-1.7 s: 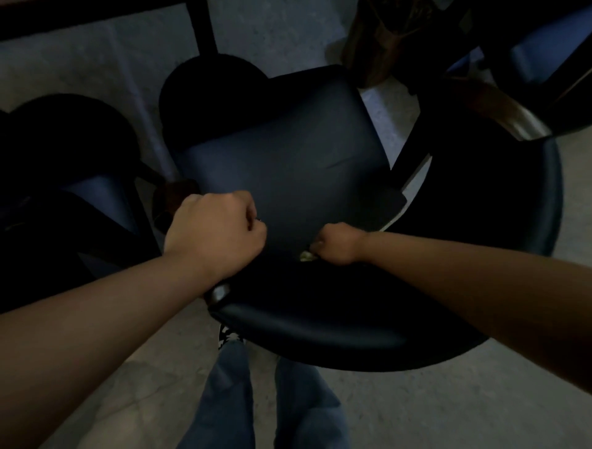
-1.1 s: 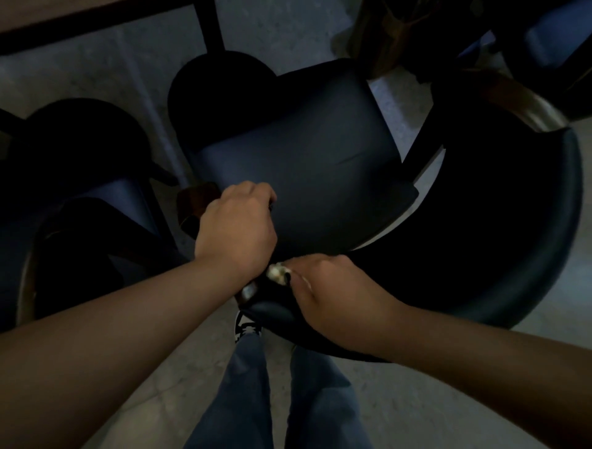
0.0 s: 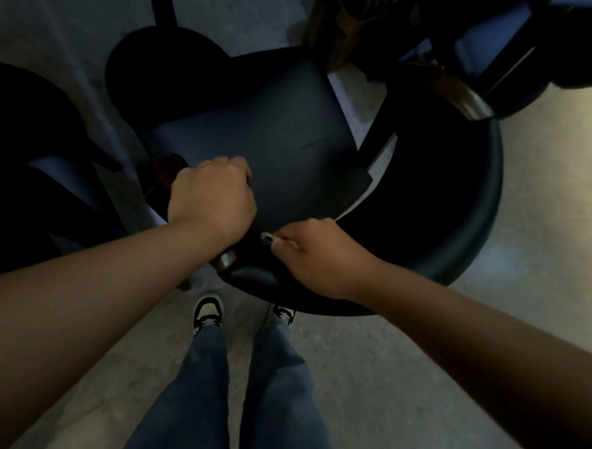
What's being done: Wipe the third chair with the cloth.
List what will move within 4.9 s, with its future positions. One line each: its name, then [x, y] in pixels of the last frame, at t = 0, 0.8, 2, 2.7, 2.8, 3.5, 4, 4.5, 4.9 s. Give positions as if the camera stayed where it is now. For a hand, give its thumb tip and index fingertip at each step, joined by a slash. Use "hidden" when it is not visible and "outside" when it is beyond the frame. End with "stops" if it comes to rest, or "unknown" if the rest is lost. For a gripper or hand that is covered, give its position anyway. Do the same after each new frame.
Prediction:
green and cream checkered cloth: [267, 239] [409, 165] [306, 227] [385, 175] [373, 200] [352, 237] [434, 153] [477, 146] [470, 147]
black padded chair with wooden armrests: [282, 167] [282, 167] [282, 167] [282, 167] [282, 167] [282, 167] [282, 167] [287, 166] [301, 169]
left hand: [242, 174]/[244, 169] [249, 188]/[241, 187] [248, 193]/[244, 194] [246, 184]/[243, 186] [247, 183]/[242, 187] [246, 184]/[243, 189] [255, 199]/[239, 188] [405, 192]/[359, 208] [413, 201]/[393, 221]
right hand: [279, 239]/[291, 260] [422, 165]/[409, 168] [310, 221]/[318, 218] [394, 173]/[401, 179] [376, 196]/[385, 195] [363, 233]/[366, 244] [450, 158]/[443, 154] [460, 163]/[506, 125] [458, 169]/[492, 129]

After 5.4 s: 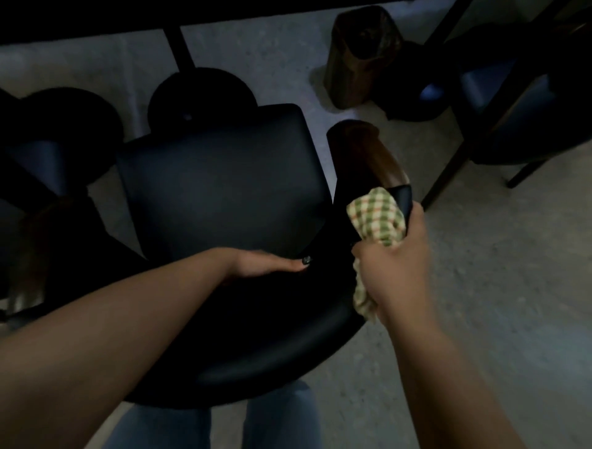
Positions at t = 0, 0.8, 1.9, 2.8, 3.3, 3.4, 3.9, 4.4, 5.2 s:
green and cream checkered cloth: [376, 225] [328, 284] [280, 247] [244, 191] [236, 220] [244, 203] [267, 189] [286, 150] [266, 152]
black padded chair with wooden armrests: [236, 218] [241, 236] [241, 231] stops
left hand: [308, 270]/[299, 285] [309, 267]/[316, 262] [266, 241]/[271, 238] [236, 194]/[235, 177] [220, 203]/[230, 206] [220, 206]/[230, 206] [223, 209]/[233, 200] [218, 185]/[220, 167] [202, 214]/[201, 169]
right hand: [362, 248]/[418, 198] [354, 286]/[360, 279] [302, 254]/[298, 256] [271, 186]/[273, 182] [258, 212]/[259, 211] [266, 202]/[268, 195] [280, 189]/[276, 176] [293, 153]/[294, 152] [267, 161]/[273, 144]

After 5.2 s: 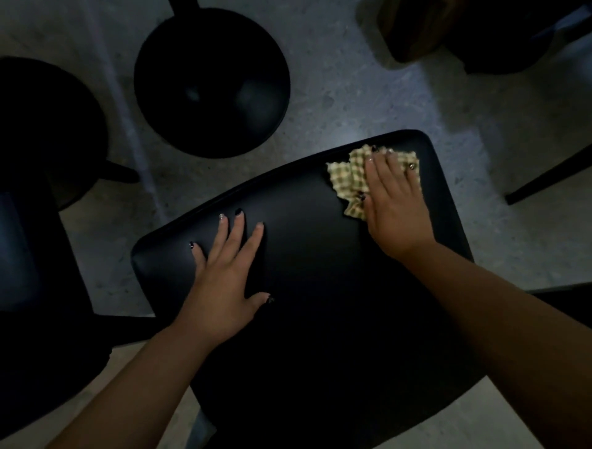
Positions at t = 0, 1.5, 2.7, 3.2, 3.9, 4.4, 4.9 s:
green and cream checkered cloth: [361, 176] [216, 358] [229, 255] [355, 210] [428, 186] [451, 262] [485, 336]
left hand: [269, 295]/[259, 221] [143, 299]/[153, 290] [172, 216]/[190, 220] [312, 276]/[331, 185] [317, 275]/[338, 185] [347, 286]/[416, 236] [329, 289]/[401, 257]
right hand: [366, 194]/[370, 160] [234, 394]/[219, 380] [225, 276]/[217, 240] [342, 231]/[350, 196] [433, 200]/[449, 179] [442, 282]/[466, 265] [474, 357]/[507, 349]

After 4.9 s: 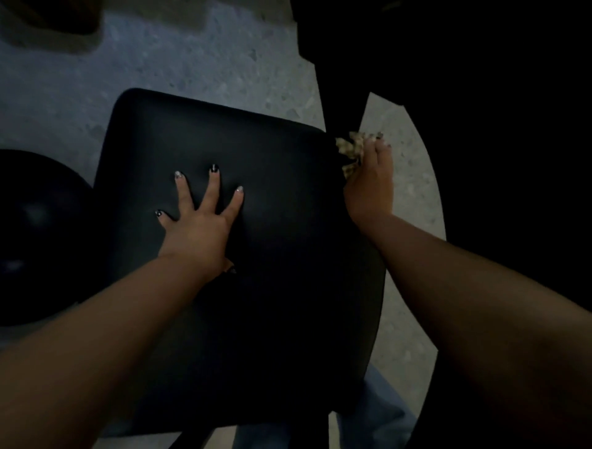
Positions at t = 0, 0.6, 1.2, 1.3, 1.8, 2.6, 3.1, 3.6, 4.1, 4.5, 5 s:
green and cream checkered cloth: [352, 151] [369, 324] [345, 150] [351, 156] [329, 294] [319, 179] [296, 154] [226, 137] [177, 107] [152, 168] [197, 180]
left hand: [232, 266]/[240, 186] [226, 266]/[232, 199] [237, 303]/[228, 222] [237, 303]/[228, 222] [239, 302]/[229, 221] [212, 288]/[190, 204] [189, 275]/[145, 190] [185, 272]/[139, 191] [185, 272]/[140, 193] [176, 283]/[113, 243] [205, 308]/[121, 284]
right hand: [362, 172]/[372, 139] [350, 334]/[372, 332] [341, 171]/[359, 135] [349, 185]/[369, 156] [326, 313]/[345, 277] [336, 196]/[324, 154] [307, 172]/[306, 136] [245, 149]/[230, 109] [193, 119]/[174, 80] [183, 169]/[135, 145] [224, 181]/[177, 159]

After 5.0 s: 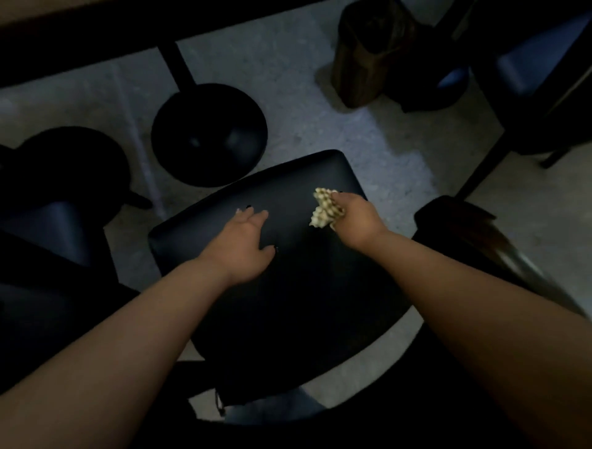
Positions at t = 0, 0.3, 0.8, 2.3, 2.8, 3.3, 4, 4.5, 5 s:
green and cream checkered cloth: [326, 208] [358, 252] [435, 264] [304, 134] [235, 216] [229, 258] [288, 245] [314, 244] [277, 293]
left hand: [275, 246]/[263, 205] [285, 303]/[268, 253] [346, 346]/[304, 305] [339, 192]/[320, 235] [295, 245]/[290, 289] [304, 254]/[330, 285] [334, 259]/[343, 287] stops
right hand: [334, 220]/[329, 195] [370, 256]/[348, 226] [455, 263]/[410, 234] [305, 121]/[284, 141] [237, 201]/[216, 220] [234, 235]/[224, 262] [284, 232]/[286, 249] [320, 226]/[322, 246] [277, 275]/[272, 297]

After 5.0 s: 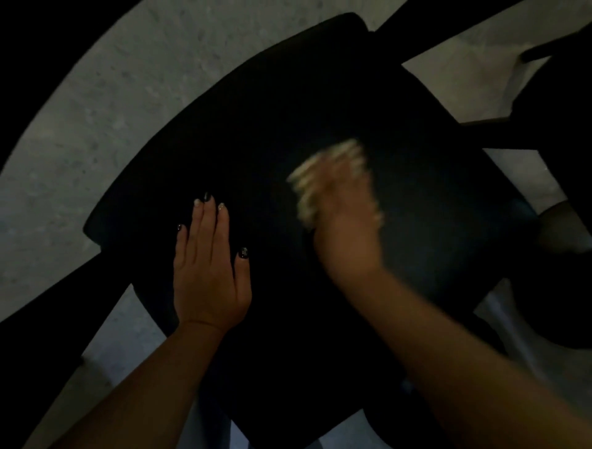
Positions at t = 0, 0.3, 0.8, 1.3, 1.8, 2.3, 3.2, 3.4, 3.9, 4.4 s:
green and cream checkered cloth: [324, 178] [315, 162] [281, 153] [219, 137] [203, 117] [326, 29] [403, 114] [248, 229] [299, 215] [430, 179]
left hand: [236, 247]/[214, 203] [236, 249]/[215, 206] [238, 248]/[216, 208] [240, 252]/[219, 207] [240, 254]/[219, 209] [240, 251]/[217, 206] [239, 252]/[216, 207] [239, 253]/[217, 207] [238, 254]/[215, 208] [286, 205]/[272, 149]
right hand: [330, 205]/[331, 170] [324, 182]/[315, 158] [295, 173]/[281, 154] [233, 170]/[209, 128] [205, 135]/[185, 99] [339, 40]/[329, 29] [408, 143]/[409, 115] [267, 263]/[251, 235] [320, 238]/[309, 211] [430, 216]/[425, 177]

